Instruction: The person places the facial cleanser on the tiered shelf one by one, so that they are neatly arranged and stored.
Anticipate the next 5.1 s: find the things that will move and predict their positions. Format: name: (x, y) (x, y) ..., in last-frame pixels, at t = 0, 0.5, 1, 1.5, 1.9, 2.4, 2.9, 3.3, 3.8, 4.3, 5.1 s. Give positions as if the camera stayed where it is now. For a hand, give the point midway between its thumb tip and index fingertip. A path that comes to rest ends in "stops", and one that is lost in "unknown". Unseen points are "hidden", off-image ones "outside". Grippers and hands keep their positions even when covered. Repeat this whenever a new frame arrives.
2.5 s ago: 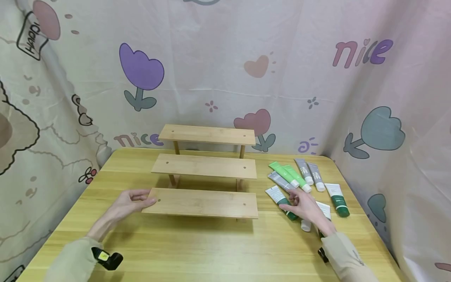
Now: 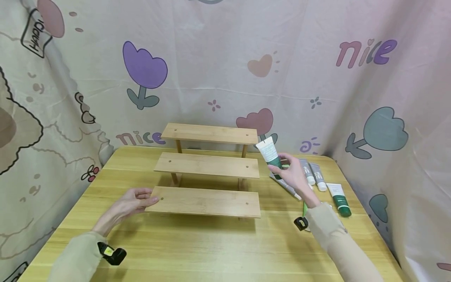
white and dark green cleanser tube: (271, 157) (254, 142) (229, 127) (215, 118) (205, 115) (196, 114) (189, 113) stops
right hand: (269, 162) (249, 147) (224, 131) (207, 122) (198, 118) (189, 117) (182, 115) (183, 116) (191, 121) (218, 138) (279, 178)

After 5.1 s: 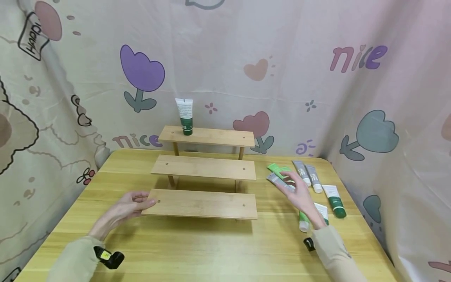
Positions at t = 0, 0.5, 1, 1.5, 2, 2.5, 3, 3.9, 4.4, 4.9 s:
gray cleanser tube: (282, 185) (282, 185) (283, 187) (282, 186) (277, 188) (276, 188) (277, 189) (274, 176) (272, 165) (270, 155)
right hand: (275, 180) (284, 192) (283, 193) (283, 193) (283, 194) (279, 194) (278, 193) (276, 182) (275, 170) (272, 159)

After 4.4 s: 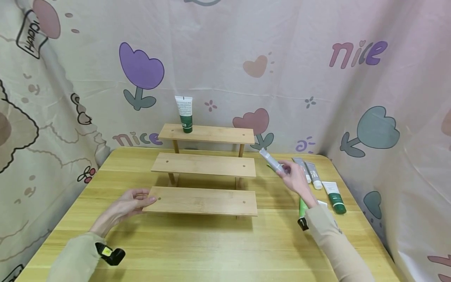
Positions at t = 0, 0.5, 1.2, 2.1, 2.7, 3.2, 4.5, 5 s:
gray cleanser tube: (272, 162) (270, 152) (265, 138) (242, 124) (228, 116) (221, 113) (213, 114) (213, 115)
right hand: (275, 168) (271, 157) (266, 140) (238, 128) (222, 122) (214, 117) (207, 118) (208, 119)

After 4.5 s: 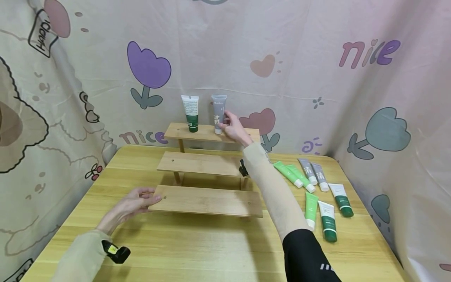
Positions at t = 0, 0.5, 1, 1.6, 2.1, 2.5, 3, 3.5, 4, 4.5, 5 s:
right hand: (213, 118) (214, 119) (242, 133) (285, 171) (285, 178) (284, 180) (286, 180) (287, 180) (289, 181) (290, 186) (290, 190)

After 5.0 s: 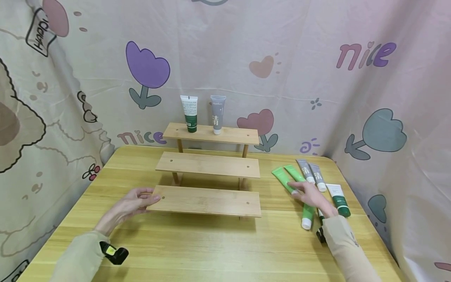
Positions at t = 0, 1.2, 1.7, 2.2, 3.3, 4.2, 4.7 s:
light green cleanser tube: (285, 181) (285, 191) (285, 191) (288, 180) (283, 141) (265, 118) (254, 116)
right hand: (288, 190) (286, 195) (288, 196) (291, 187) (280, 149) (259, 124) (249, 122)

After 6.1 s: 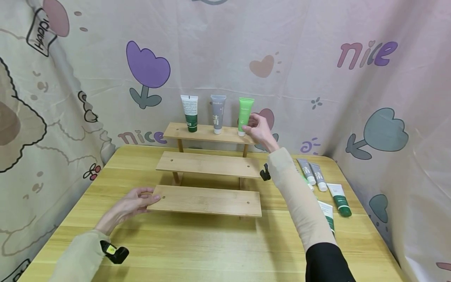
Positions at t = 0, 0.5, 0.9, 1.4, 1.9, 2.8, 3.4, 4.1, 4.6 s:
right hand: (239, 121) (239, 122) (249, 129) (285, 171) (298, 184) (297, 187) (293, 188) (290, 189) (287, 191)

